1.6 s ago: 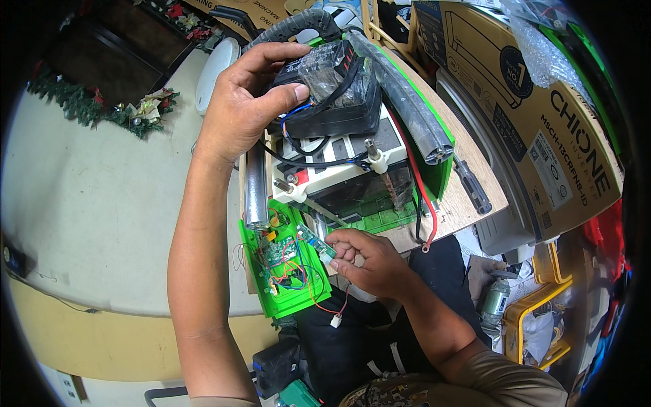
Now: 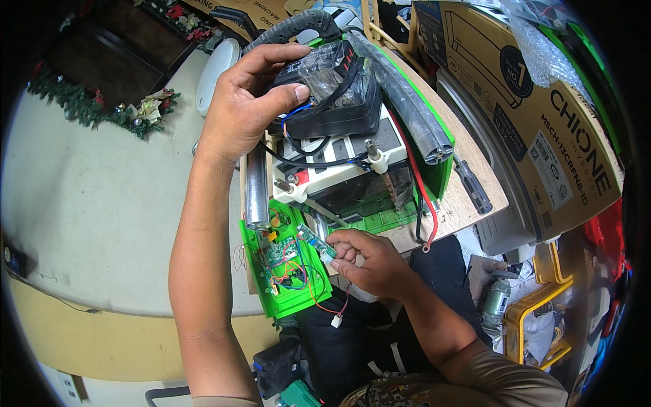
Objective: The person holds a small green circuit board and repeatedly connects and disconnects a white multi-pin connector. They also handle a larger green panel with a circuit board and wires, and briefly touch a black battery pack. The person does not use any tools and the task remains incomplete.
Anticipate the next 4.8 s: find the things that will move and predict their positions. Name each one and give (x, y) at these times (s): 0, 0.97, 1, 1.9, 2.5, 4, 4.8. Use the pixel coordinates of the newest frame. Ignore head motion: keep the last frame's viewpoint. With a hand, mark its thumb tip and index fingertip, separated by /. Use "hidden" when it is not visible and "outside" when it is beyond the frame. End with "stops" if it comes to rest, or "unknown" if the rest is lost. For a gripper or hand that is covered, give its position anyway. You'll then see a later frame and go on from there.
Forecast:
small green circuit board: hidden (317, 246) (317, 246) (318, 243) (317, 243) (327, 235) (347, 228)
left hand: (305, 91)/(306, 52) (302, 95)/(306, 56) (302, 94)/(306, 55) (296, 97)/(304, 53) (296, 97)/(304, 54) (203, 246)/(198, 226) (248, 253)/(242, 244)

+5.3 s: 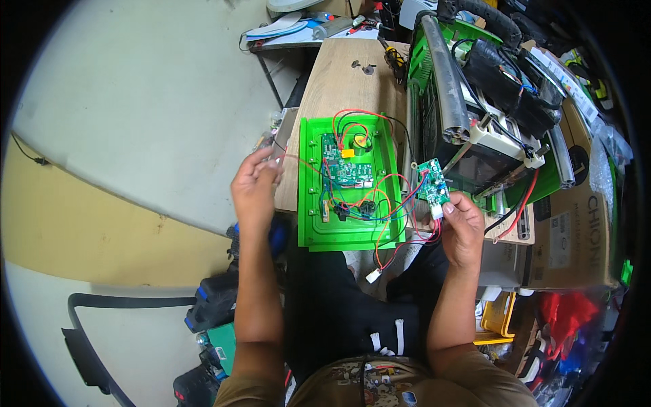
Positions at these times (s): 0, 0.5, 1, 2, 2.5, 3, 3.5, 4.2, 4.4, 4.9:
small green circuit board: (433, 184) (432, 187) (431, 185) (430, 187) (433, 189) (429, 191) (429, 211) (430, 215) (437, 215) (429, 216)
left hand: (272, 163)/(272, 151) (198, 236)/(183, 186) (222, 227)/(208, 169) (247, 361)/(236, 346) (304, 265)/(305, 252) (385, 253)/(385, 230) (412, 248)/(423, 223) (364, 263)/(365, 246) (293, 237)/(283, 218) (318, 233)/(305, 209)
right hand: (448, 204)/(439, 203) (445, 207)/(436, 204) (445, 206)/(435, 202) (444, 209)/(435, 199) (451, 209)/(437, 196) (455, 204)/(434, 195) (446, 224)/(415, 209) (447, 228)/(414, 208) (452, 232)/(419, 211) (409, 234)/(405, 203)

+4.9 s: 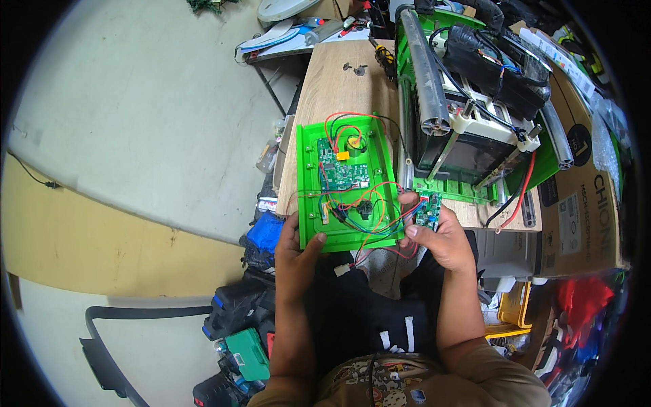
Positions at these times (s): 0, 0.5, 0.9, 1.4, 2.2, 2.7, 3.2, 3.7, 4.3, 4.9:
small green circuit board: (428, 211) (425, 215) (427, 216) (431, 221) (434, 231) stops
left hand: (322, 235)/(308, 213) (309, 233)/(289, 209) (308, 235)/(286, 212) (311, 233)/(281, 218) (326, 234)/(291, 218) (331, 237)/(294, 218) stops
right hand: (408, 230)/(403, 200) (404, 233)/(400, 204) (407, 231)/(402, 201) (417, 227)/(411, 190) (453, 224)/(442, 178) (454, 217)/(444, 181) (458, 216)/(448, 184) stops

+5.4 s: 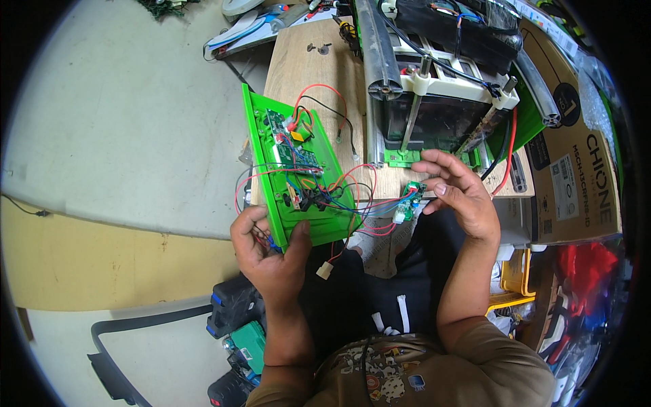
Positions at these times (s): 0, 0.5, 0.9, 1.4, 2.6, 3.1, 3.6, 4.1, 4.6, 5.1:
small green circuit board: (409, 202) (408, 203) (409, 203) (406, 204) (357, 279) (321, 292) (317, 293) (314, 294) (321, 288) (325, 288)
green plastic panel with circuit board and wires: (299, 170) (298, 169) (296, 169) (296, 174) (298, 182) (299, 182) (296, 187) (297, 182) stops
left hand: (301, 223)/(262, 209) (307, 223)/(265, 209) (308, 225)/(266, 210) (311, 234)/(271, 217) (278, 257)/(253, 218) (276, 248)/(255, 216) (272, 242)/(253, 213) (278, 256)/(252, 220) (287, 260)/(266, 224) (295, 262)/(272, 227)

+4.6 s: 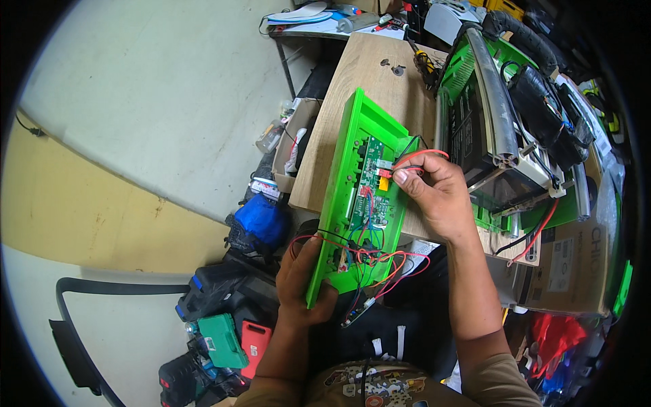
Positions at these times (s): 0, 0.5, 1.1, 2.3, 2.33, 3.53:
small green circuit board: (357, 313) (365, 316) (404, 324) hidden hidden hidden
green plastic panel with circuit board and wires: (362, 200) (369, 203) (369, 212) (462, 259) (467, 258) (362, 179)
left hand: (321, 275)/(316, 234) (334, 281)/(326, 241) (378, 296)/(350, 253) (426, 330)/(475, 274) (430, 321)/(480, 265) (311, 102)/(288, 96)
right hand: (397, 175)/(396, 174) (399, 171)/(397, 168) (384, 157)/(382, 154) (534, 137)/(529, 138) (534, 134)/(528, 136) (516, 125)/(520, 115)

